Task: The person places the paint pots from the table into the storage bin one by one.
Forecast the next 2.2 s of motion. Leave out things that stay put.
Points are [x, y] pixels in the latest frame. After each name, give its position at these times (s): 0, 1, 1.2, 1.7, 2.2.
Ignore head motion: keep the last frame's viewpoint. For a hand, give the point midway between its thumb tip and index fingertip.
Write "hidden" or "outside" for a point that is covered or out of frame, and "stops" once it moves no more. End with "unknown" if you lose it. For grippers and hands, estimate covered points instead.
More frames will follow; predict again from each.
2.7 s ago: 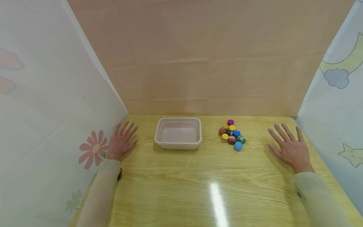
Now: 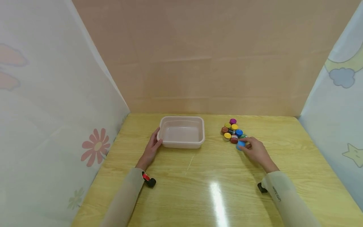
pale pink plastic storage bin: [181, 132] [183, 132] [185, 132] [188, 132] [191, 134]
light blue paint pot: [240, 145] [241, 145] [241, 144] [237, 136] [228, 130]
left hand: [162, 134] [164, 134] [165, 134] [169, 135] [171, 136]
right hand: [244, 145] [244, 145] [245, 143] [240, 135] [232, 129]

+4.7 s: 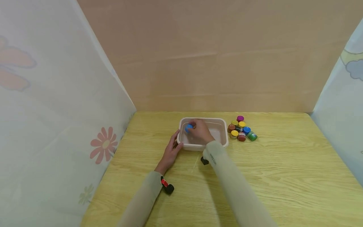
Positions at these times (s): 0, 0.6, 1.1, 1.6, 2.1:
right hand: [190, 127] [191, 129] [191, 129] [191, 128] [203, 122]

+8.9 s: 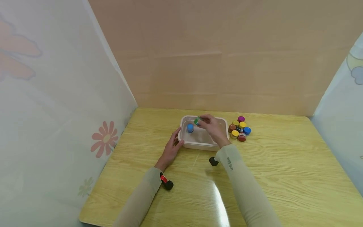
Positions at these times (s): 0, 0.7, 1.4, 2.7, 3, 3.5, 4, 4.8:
green paint pot: [197, 122] [194, 124] [193, 131] [190, 133] stops
right hand: [202, 119] [198, 123] [195, 130] [194, 134] [193, 134] [193, 133] [203, 127] [245, 130]

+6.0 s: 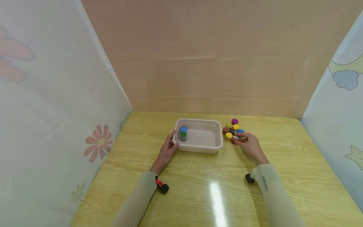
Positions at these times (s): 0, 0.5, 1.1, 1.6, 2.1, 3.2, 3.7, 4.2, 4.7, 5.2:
red paint pot: [235, 140] [235, 140] [238, 136] [240, 131] [241, 128] [234, 127] [226, 126] [215, 125] [204, 124] [197, 127]
right hand: [239, 139] [240, 139] [242, 134] [242, 131] [243, 128] [240, 125] [232, 124] [220, 123] [208, 121] [201, 123]

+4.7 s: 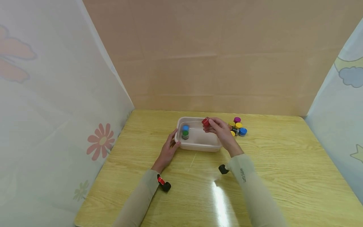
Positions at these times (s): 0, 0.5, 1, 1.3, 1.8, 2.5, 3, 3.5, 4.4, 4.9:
red paint pot: [206, 123] [199, 126] [194, 129] [192, 132] [189, 136] [188, 138] stops
right hand: [210, 120] [203, 122] [198, 126] [195, 130] [191, 136] [190, 141] stops

